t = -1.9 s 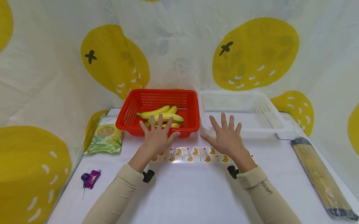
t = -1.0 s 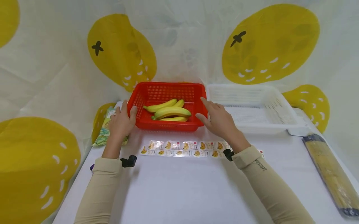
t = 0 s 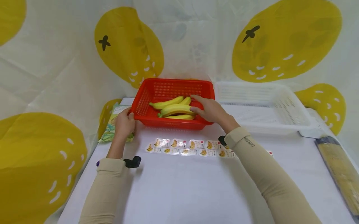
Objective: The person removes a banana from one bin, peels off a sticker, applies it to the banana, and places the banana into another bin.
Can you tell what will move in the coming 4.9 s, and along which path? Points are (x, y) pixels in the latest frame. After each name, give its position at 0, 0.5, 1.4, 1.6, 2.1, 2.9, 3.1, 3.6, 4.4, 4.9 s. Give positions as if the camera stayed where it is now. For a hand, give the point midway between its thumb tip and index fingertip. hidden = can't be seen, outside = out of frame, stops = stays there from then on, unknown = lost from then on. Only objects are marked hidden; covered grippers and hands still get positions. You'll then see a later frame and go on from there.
yellow banana with green tips: (178, 108) (178, 108) (178, 108) (177, 108) (177, 108) (178, 103) (179, 101) (186, 102) (199, 143) (202, 159)
right hand: (194, 103) (188, 104) (185, 105) (184, 106) (184, 106) (187, 102) (189, 101) (197, 103) (211, 144) (212, 160)

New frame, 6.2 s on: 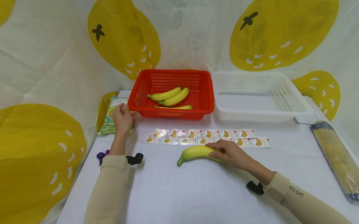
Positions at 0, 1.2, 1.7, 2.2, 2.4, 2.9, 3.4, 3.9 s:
strip of banana stickers: (204, 134) (204, 133) (205, 132) (204, 130) (202, 131) (196, 133) stops
white sticker with banana picture: (160, 133) (161, 133) (163, 128) stops
left hand: (130, 105) (158, 135) (159, 129) (160, 126) (162, 126) (163, 127) (163, 129) (160, 124)
right hand: (212, 152) (211, 152) (211, 152) (210, 141) (198, 128) (169, 121) (167, 123) (168, 124)

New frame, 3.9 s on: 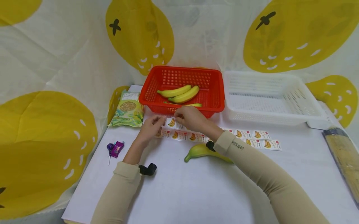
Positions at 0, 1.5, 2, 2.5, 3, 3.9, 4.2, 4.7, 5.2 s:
strip of banana stickers: (205, 132) (208, 133) (211, 132) (213, 131) (213, 131) (218, 132) stops
white sticker with banana picture: (174, 123) (175, 120) (181, 118) (200, 122) (203, 123) (208, 128) (209, 130) (215, 131) (214, 135)
left hand: (170, 120) (169, 123) (167, 124) (164, 126) (164, 126) (210, 128) (210, 129) (212, 129) (210, 136)
right hand: (178, 120) (180, 119) (186, 118) (205, 121) (210, 122) (214, 128) (214, 129) (226, 136) (227, 141)

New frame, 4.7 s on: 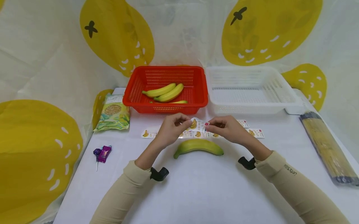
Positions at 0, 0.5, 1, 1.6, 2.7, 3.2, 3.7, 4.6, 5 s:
white sticker with banana picture: (199, 125) (198, 130) (198, 139) (198, 142) (199, 143) stops
left hand: (195, 123) (194, 131) (194, 141) (194, 143) (200, 144) stops
right hand: (210, 130) (211, 134) (212, 143) (212, 144) (208, 144) (207, 145) (209, 142) (306, 98) (303, 102)

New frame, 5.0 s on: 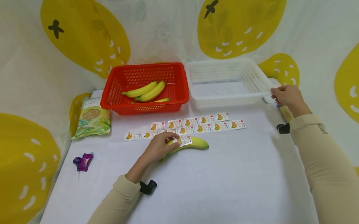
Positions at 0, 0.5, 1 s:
yellow banana with green tips: (184, 143) (189, 136) (212, 75)
white sticker with banana picture: (185, 141) (188, 135) (210, 72)
left hand: (183, 143) (186, 136) (206, 77)

